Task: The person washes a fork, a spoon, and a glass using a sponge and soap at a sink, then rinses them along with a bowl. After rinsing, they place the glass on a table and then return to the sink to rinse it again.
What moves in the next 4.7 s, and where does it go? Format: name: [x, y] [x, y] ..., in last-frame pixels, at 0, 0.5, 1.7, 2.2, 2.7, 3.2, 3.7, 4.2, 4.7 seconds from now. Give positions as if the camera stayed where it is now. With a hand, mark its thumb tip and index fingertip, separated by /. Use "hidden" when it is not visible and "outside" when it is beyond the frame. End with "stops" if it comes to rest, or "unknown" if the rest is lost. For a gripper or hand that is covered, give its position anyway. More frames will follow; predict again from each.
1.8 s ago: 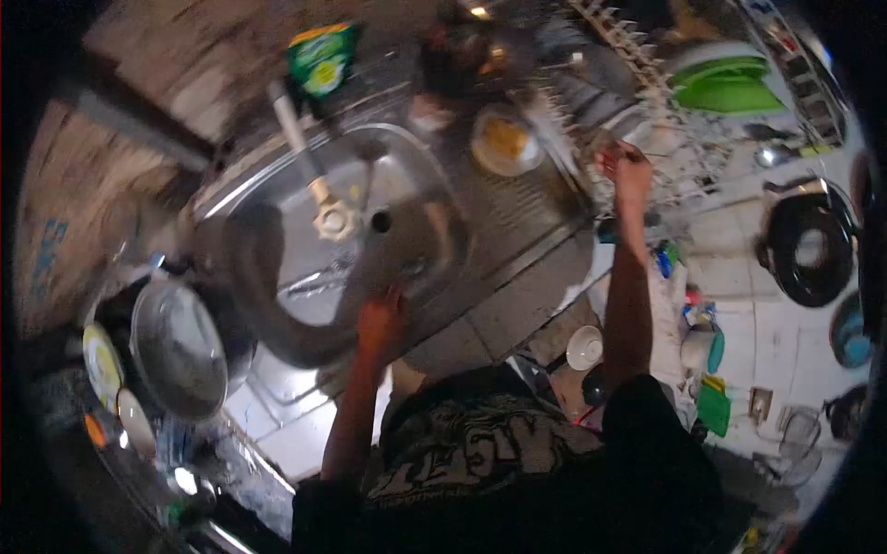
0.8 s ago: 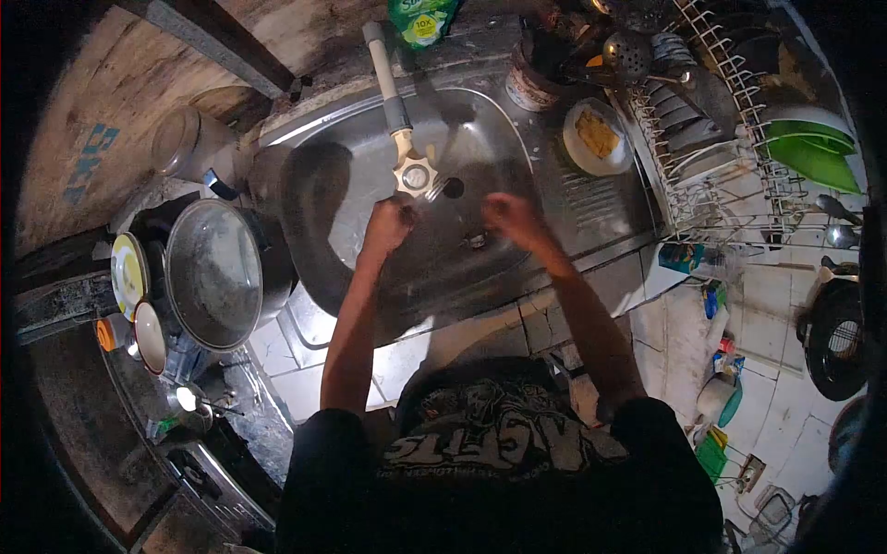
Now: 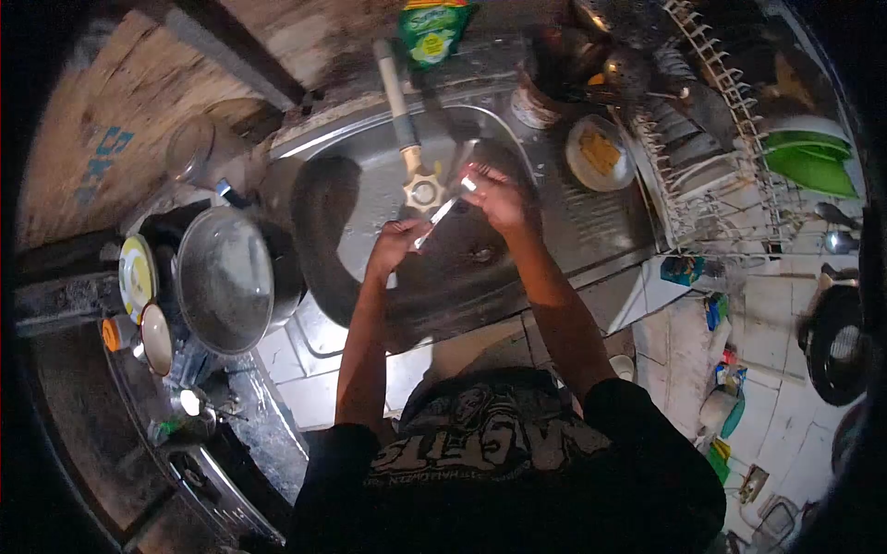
metal fork: [441, 215] [479, 227] [496, 294] [480, 258] [491, 239] [498, 232] [486, 247] [492, 246] [508, 208]
yellow sponge: [599, 151] hidden [603, 129] [568, 140] [486, 198] [503, 180] [488, 214] [490, 198] [484, 221]
left hand: [425, 226]/[430, 228] [440, 263]/[448, 257] [471, 323]/[478, 308] [466, 287]/[466, 280] [477, 261]/[484, 260] [478, 272]/[479, 260] [474, 268]/[466, 264] [475, 273]/[466, 266] [491, 241]/[478, 238]
right hand: [473, 173]/[466, 171] [572, 144]/[576, 132] [596, 131]/[601, 135] [587, 150]/[579, 147] [484, 204]/[475, 190] [500, 187]/[495, 172] [480, 222]/[478, 206] [480, 211]/[480, 195] [483, 203]/[470, 206]

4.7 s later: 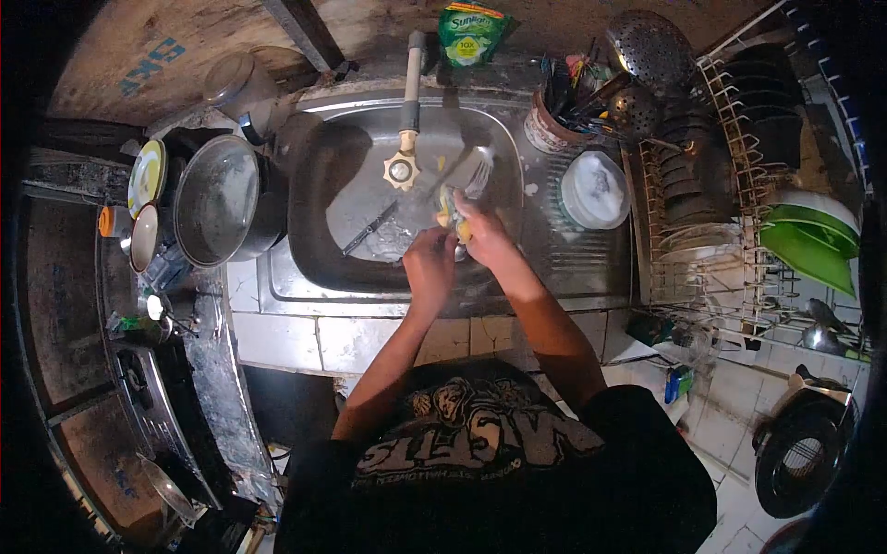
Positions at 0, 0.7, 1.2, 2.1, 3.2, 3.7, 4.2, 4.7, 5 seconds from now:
metal fork: [464, 201] [464, 207] [438, 219] [427, 220] [449, 183] [401, 229] [408, 211] [403, 207] [372, 202]
yellow sponge: [452, 215] [479, 214] [581, 188] [603, 189] stops
left hand: [453, 235]/[443, 229] [465, 190]/[473, 193] [406, 184]/[415, 187] [399, 195]/[401, 194] [412, 214]/[415, 212] [398, 247]/[401, 250] [403, 214]/[405, 221] [381, 216]/[382, 206] [322, 204]/[317, 198]
right hand: [456, 198]/[447, 199] [475, 225]/[478, 216] [564, 197]/[575, 192] [412, 203]/[413, 214] [472, 159]/[469, 167] [401, 185]/[398, 186] [412, 189]/[411, 184] [461, 169]/[459, 170] [415, 193]/[413, 190]

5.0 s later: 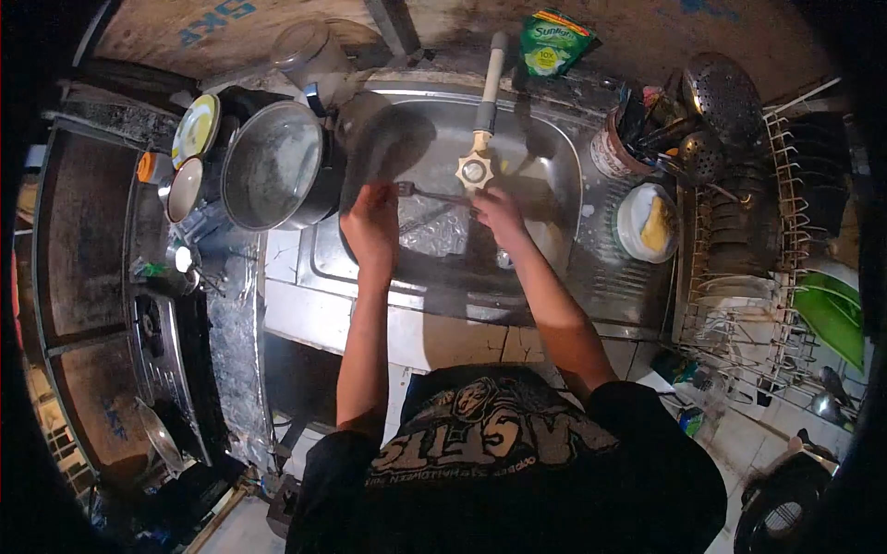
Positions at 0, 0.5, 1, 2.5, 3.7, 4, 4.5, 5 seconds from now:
metal fork: [432, 195] [442, 184] [683, 277] hidden hidden hidden hidden hidden
metal table knife: [411, 226] [411, 226] [411, 226] [515, 270] [533, 251] [531, 257] [550, 211] [571, 187]
yellow sponge: [654, 223] [654, 223] [654, 223] [658, 214] [554, 235] [543, 234] [533, 249] [536, 222]
left hand: [389, 190]/[385, 183] [422, 197]/[429, 190] [419, 225]/[415, 213] [503, 275]/[510, 275] [519, 264]/[512, 258] [517, 272]/[511, 260] [532, 251]/[527, 232] [538, 248]/[531, 251]
right hand: [477, 194]/[475, 190] [444, 188]/[434, 167] [679, 283]/[690, 267] [655, 221]/[675, 204] [580, 248]/[581, 222] [559, 250]/[556, 229] [551, 226]/[536, 221] [551, 206]/[540, 205]

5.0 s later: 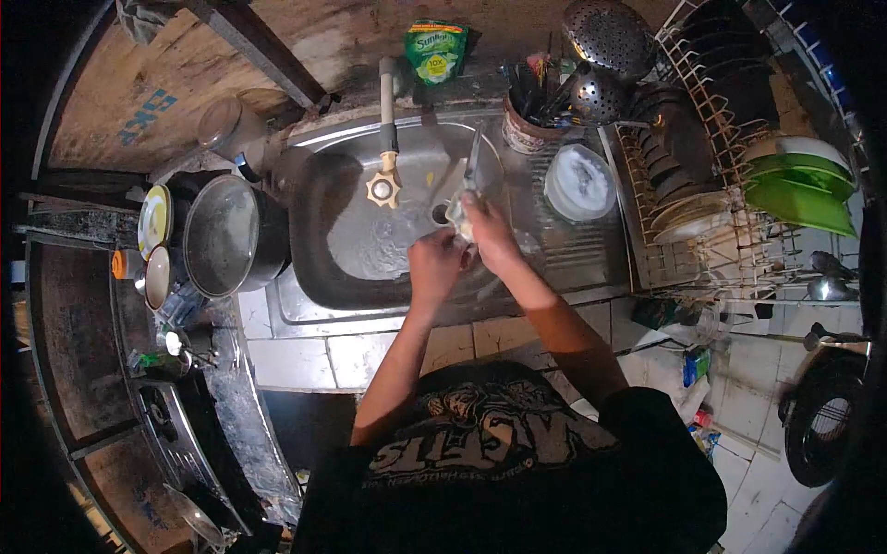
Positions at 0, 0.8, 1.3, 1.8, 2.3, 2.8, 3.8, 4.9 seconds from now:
metal table knife: [471, 173] [467, 188] [466, 218] [425, 221] [391, 226] [391, 242] [360, 228] [392, 230]
yellow sponge: [462, 217] [488, 232] [503, 260] [585, 165] [592, 181] stops
left hand: [461, 239]/[457, 244] [469, 217]/[476, 212] [458, 217]/[462, 215] [419, 222]/[425, 220] [388, 232]/[394, 232] [380, 260]/[386, 257] [364, 253]/[362, 250] [390, 233]/[387, 229]
right hand: [464, 198]/[458, 200] [479, 225]/[480, 218] [500, 252]/[494, 254] [572, 170]/[580, 163] [387, 222]/[390, 227] [399, 196]/[395, 201] [396, 193]/[394, 186] [394, 222]/[398, 224]

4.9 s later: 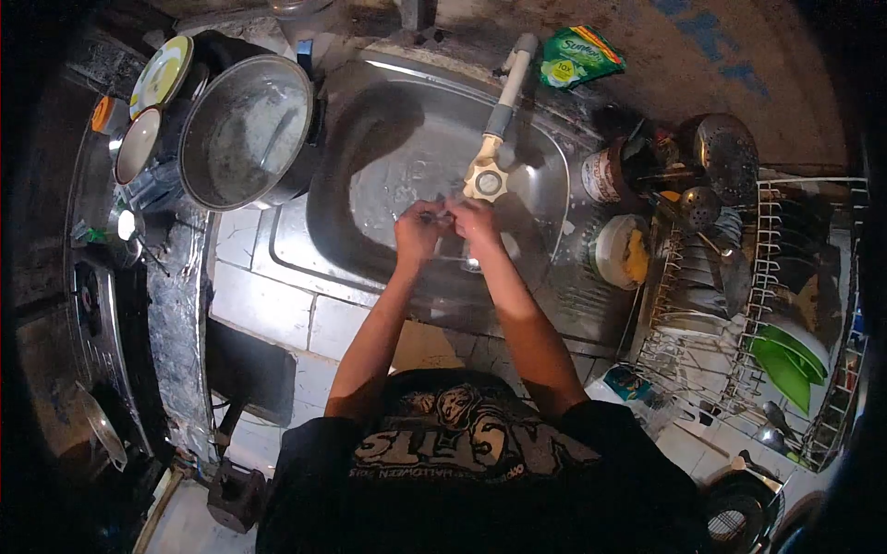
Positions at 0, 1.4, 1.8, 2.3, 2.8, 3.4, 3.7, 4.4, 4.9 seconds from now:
metal table knife: [441, 211] [427, 233] [408, 197] [415, 191] [469, 206] [535, 227] [687, 225] [696, 186] hidden
left hand: [442, 215]/[439, 208] [410, 268]/[409, 268] [397, 229]/[394, 230] [402, 227]/[404, 226] [454, 187]/[461, 190] [449, 227]/[440, 228] [440, 261]/[437, 259] [445, 268]/[444, 256] [452, 281]/[457, 277]
right hand: [448, 203]/[448, 206] [462, 186]/[462, 180] [440, 192]/[446, 174] [445, 202]/[442, 199] [489, 184]/[484, 182] [550, 237]/[554, 224] [711, 235]/[717, 223] [725, 187]/[725, 184] [630, 255]/[651, 241]

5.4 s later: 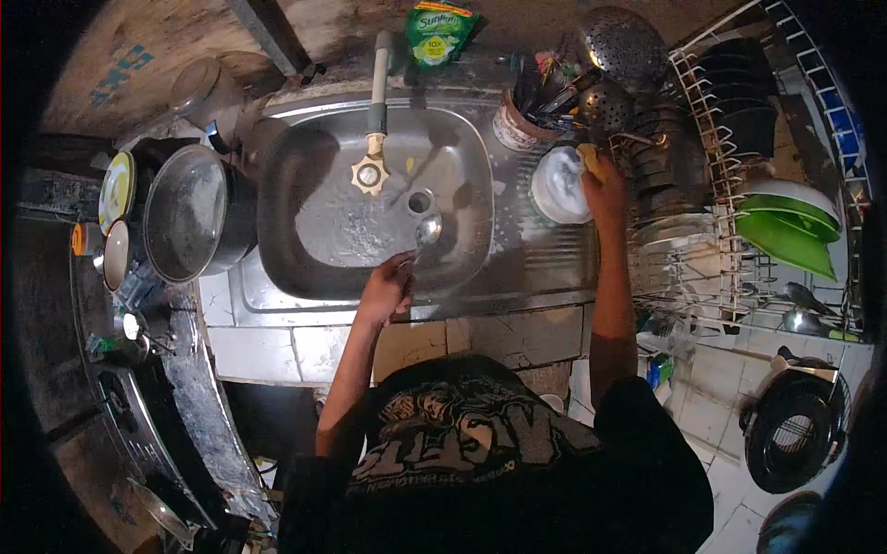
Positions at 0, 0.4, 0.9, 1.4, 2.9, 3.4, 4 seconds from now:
metal spoon: [424, 240] [431, 239] [426, 248] [422, 248] [420, 224] [448, 229] [425, 213]
yellow sponge: [590, 161] [444, 219] [431, 226] [428, 221] [430, 230] [451, 230] [448, 221]
left hand: [410, 268]/[415, 260] [420, 256]/[424, 244] [415, 258]/[420, 251] [409, 257]/[415, 248] [421, 240]/[421, 242] [420, 198]/[427, 197] [408, 203]/[410, 210]
right hand: [579, 175]/[590, 155] [450, 236]/[434, 224] [443, 238]/[428, 223] [436, 237]/[435, 234] [430, 213]/[423, 212] [446, 231]/[441, 228] [446, 235]/[448, 224]

